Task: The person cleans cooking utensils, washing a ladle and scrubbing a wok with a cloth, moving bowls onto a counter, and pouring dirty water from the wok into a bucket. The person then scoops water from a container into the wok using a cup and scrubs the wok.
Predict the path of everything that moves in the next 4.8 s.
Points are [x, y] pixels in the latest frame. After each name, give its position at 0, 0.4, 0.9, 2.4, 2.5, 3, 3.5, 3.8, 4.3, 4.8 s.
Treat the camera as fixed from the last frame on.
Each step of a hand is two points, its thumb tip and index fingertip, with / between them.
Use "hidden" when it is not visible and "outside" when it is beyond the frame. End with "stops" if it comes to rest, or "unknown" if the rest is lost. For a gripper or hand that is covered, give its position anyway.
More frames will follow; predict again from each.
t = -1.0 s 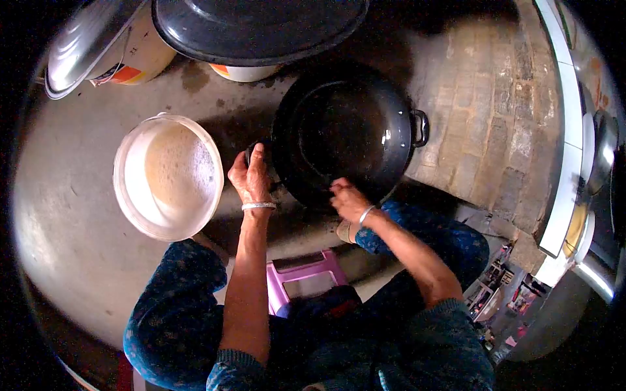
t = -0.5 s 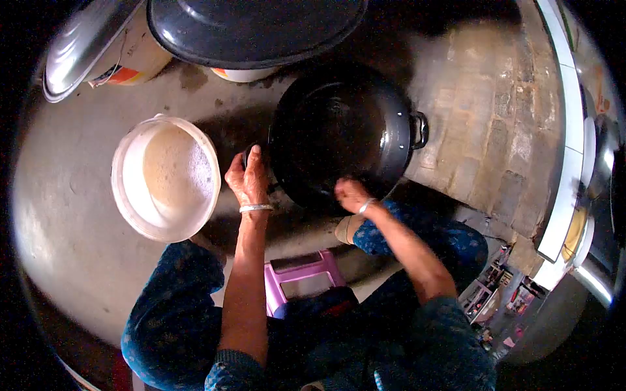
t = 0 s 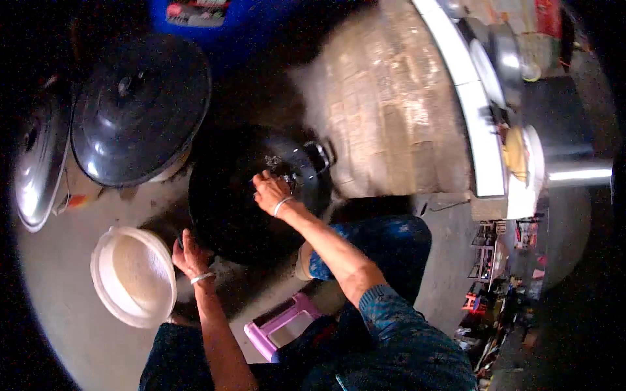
left hand: [188, 230]/[187, 231] [188, 235]/[191, 241] [195, 248]/[184, 241] [183, 263]/[179, 267] [187, 264]/[183, 267] [184, 262]/[182, 260] [182, 266]/[181, 269] [182, 271]/[181, 274] [194, 275]/[190, 272] [200, 258]/[197, 259]
right hand: [261, 191]/[261, 180] [286, 189]/[285, 176] [475, 230]/[477, 225] [534, 181]/[529, 169] [534, 179]/[529, 168] [532, 174]/[528, 165] [511, 161]/[517, 154] [504, 157]/[515, 148] [504, 160]/[507, 152] [495, 245]/[496, 242]

